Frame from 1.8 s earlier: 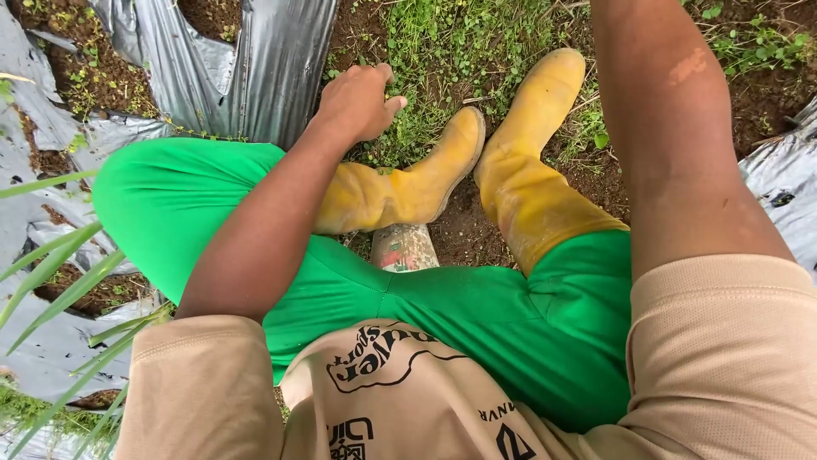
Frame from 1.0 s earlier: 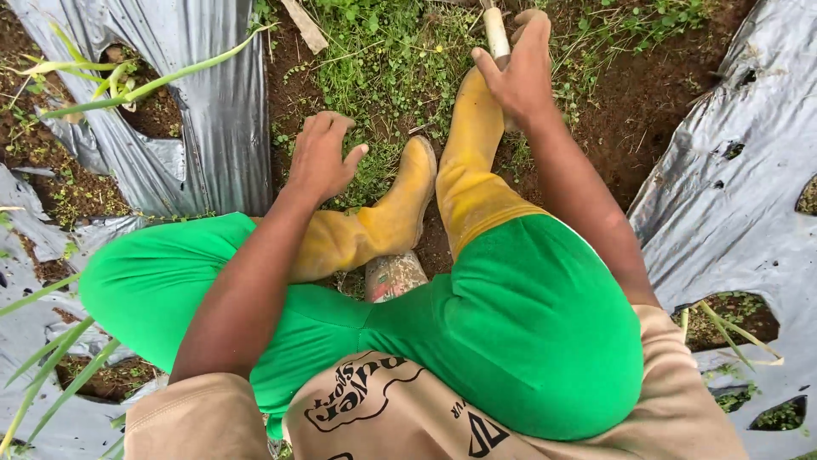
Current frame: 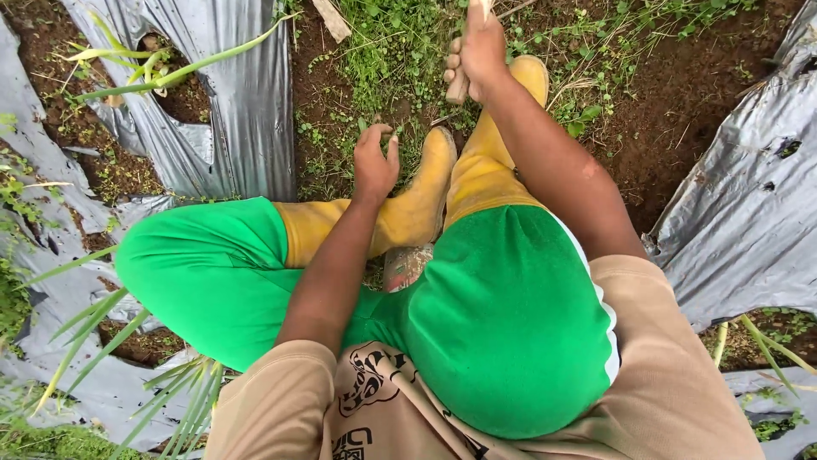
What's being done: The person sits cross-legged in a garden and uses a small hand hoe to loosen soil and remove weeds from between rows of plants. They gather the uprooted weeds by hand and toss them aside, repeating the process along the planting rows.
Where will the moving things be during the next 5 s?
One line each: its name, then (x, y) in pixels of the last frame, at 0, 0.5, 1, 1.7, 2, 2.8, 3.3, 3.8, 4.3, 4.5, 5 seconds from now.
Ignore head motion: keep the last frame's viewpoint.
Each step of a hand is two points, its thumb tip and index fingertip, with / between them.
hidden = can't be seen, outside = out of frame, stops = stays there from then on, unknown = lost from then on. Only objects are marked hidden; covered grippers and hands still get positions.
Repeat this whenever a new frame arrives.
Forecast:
small hand hoe with wooden handle: (477, 13) (486, 51) (519, 12) (447, 71) (468, 90) (457, 132) (474, 30) (471, 32) (488, 34) (446, 67) (428, 26)
left hand: (388, 139)/(386, 130) (398, 145)/(378, 119) (394, 138)/(357, 115) (363, 130)/(342, 113) (391, 126)/(355, 103) (401, 122)/(397, 118) (396, 142)/(398, 148) stops
right hand: (467, 19)/(461, 32) outside/(489, 7) (502, 31)/(494, 47) (451, 85)/(456, 94) (470, 108)/(478, 118) (460, 150)/(483, 142) outside outside outside (434, 18)/(434, 16) (429, 31)/(425, 45)

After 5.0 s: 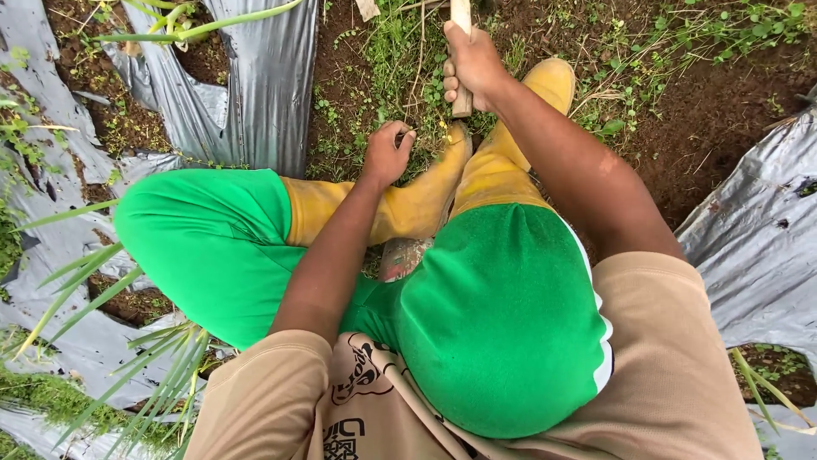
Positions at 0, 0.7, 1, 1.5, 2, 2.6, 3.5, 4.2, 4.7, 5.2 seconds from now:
small hand hoe with wooden handle: (461, 19) (467, 43) (456, 43) (513, 21) (477, 93) (527, 77) (504, 28) (481, 87) (486, 54) (456, 85)
left hand: (412, 134)/(412, 138) (361, 117)/(358, 120) (364, 117)/(357, 115) (368, 127)/(358, 119) (449, 89)/(413, 40) (408, 135)/(399, 108) (396, 122)/(377, 88) (436, 121)/(429, 44) (398, 121)/(365, 96) (406, 126)/(372, 97)
right hand: (461, 24)/(455, 38) (458, 52)/(459, 72) outside/(452, 8) (496, 15)/(491, 31) (476, 122)/(491, 125) (548, 7)/(531, 42) (489, 51)/(494, 62) (486, 113)/(492, 120) (477, 71)/(480, 82) (460, 106)/(472, 115)

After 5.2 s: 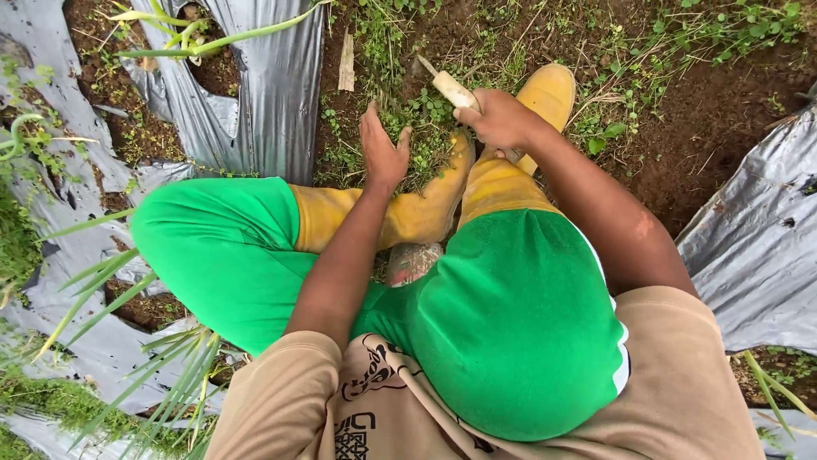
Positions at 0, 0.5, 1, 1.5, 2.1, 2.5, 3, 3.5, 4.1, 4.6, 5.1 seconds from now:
small hand hoe with wooden handle: (454, 92) (463, 48) (454, 38) (457, 72) (459, 73) (461, 75) (461, 75) (459, 69) (450, 76) (456, 110) (461, 89)
flat pale piece of wood: (346, 61) (346, 61) (346, 61) (346, 61) (346, 61) (354, 68) (364, 63) (364, 63) hidden hidden hidden
left hand: (407, 133)/(375, 105) (385, 137)/(350, 126) (395, 137)/(370, 123) (335, 112)/(341, 127) (332, 125)/(344, 124) (324, 88)/(336, 86) (342, 133)/(352, 130) (370, 131)/(373, 137) (401, 132)/(391, 138) (380, 130)/(359, 117) (382, 131)/(366, 117)
right hand: (459, 112)/(471, 120) (457, 74)/(462, 80) (454, 52)/(455, 71) (457, 92)/(463, 102) (460, 93)/(463, 101) (461, 92)/(463, 100) (460, 93)/(460, 99) (461, 87)/(459, 93) (451, 91)/(459, 104) (458, 120)/(472, 125) (463, 105)/(473, 112)

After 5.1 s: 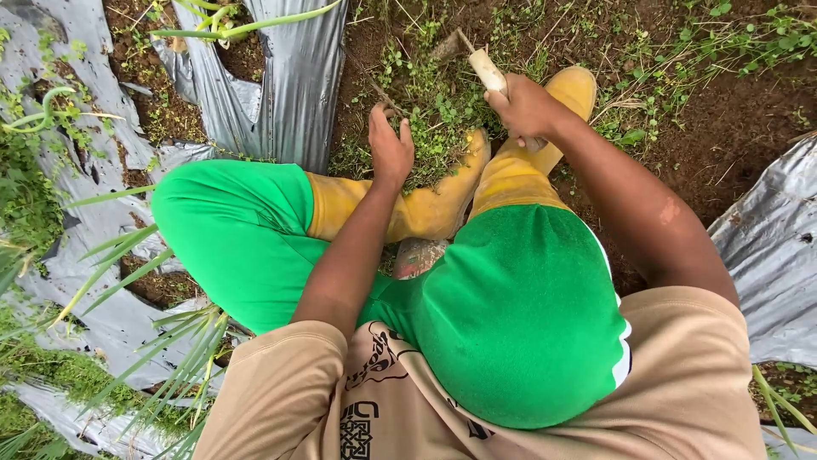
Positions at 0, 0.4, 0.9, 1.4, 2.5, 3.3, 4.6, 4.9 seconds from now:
small hand hoe with wooden handle: (488, 72) (492, 47) (467, 92) (476, 85) outside (484, 3) outside outside
left hand: (403, 113)/(388, 97) (417, 102)/(383, 79) (428, 82)/(410, 50) (404, 89)/(399, 76) (457, 158)/(415, 101) stops
right hand: (488, 88)/(497, 96) (490, 67)/(491, 78) (466, 122)/(483, 118) (475, 111)/(491, 105) outside (485, 19)/(483, 30) outside (508, 18)/(503, 25)

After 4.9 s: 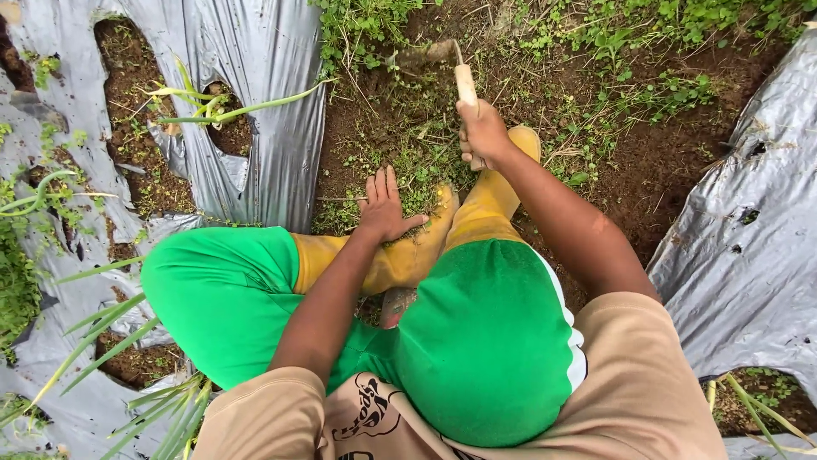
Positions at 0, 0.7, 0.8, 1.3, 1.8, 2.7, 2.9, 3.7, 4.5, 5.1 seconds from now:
small hand hoe with wooden handle: (466, 86) (461, 144) (465, 156) stops
bunch of green weeds: (364, 28) (364, 28) (364, 28) (340, 23) (353, 13) outside outside outside outside outside
left hand: (430, 218)/(390, 170) (409, 208)/(387, 175) (385, 179)/(371, 143) (330, 145)/(330, 118) (321, 140)/(317, 119) stops
right hand: (461, 104)/(458, 109) (462, 158)/(472, 167) (472, 170)/(490, 161) (356, 41)/(387, 11) (381, 40)/(395, 47) (358, 8)/(371, 12) (364, 11)/(374, 24) (375, 24)/(379, 6) outside/(352, 25) (346, 8)/(363, 29)

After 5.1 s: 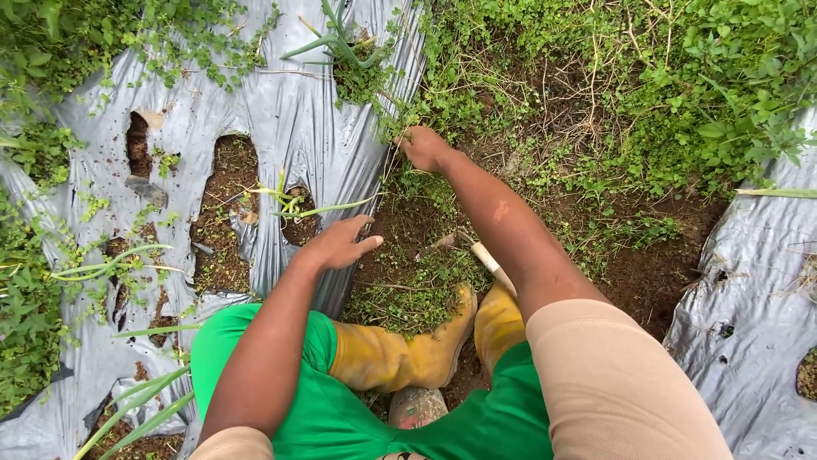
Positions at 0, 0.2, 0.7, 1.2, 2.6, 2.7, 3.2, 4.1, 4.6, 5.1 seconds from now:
bunch of green weeds: (400, 130) (400, 129) (400, 126) (393, 124) (403, 133) (400, 138) (402, 133) (418, 220) (390, 239) (389, 256)
left hand: (379, 239)/(371, 224) (379, 239)/(371, 223) (377, 237)/(371, 221) (360, 228)/(353, 209) (369, 229)/(361, 213) (369, 230)/(361, 213) (370, 230)/(364, 215) (390, 233)/(377, 200) (382, 254)/(377, 231) (372, 258)/(383, 236)
right hand: (400, 142)/(410, 157) (399, 141)/(410, 157) (400, 139)/(407, 152) (412, 147)/(414, 153) (405, 145)/(414, 149) (405, 145)/(413, 149) (406, 143)/(414, 152) (421, 220)/(422, 221) (375, 216)/(377, 225) (389, 143)/(405, 127)

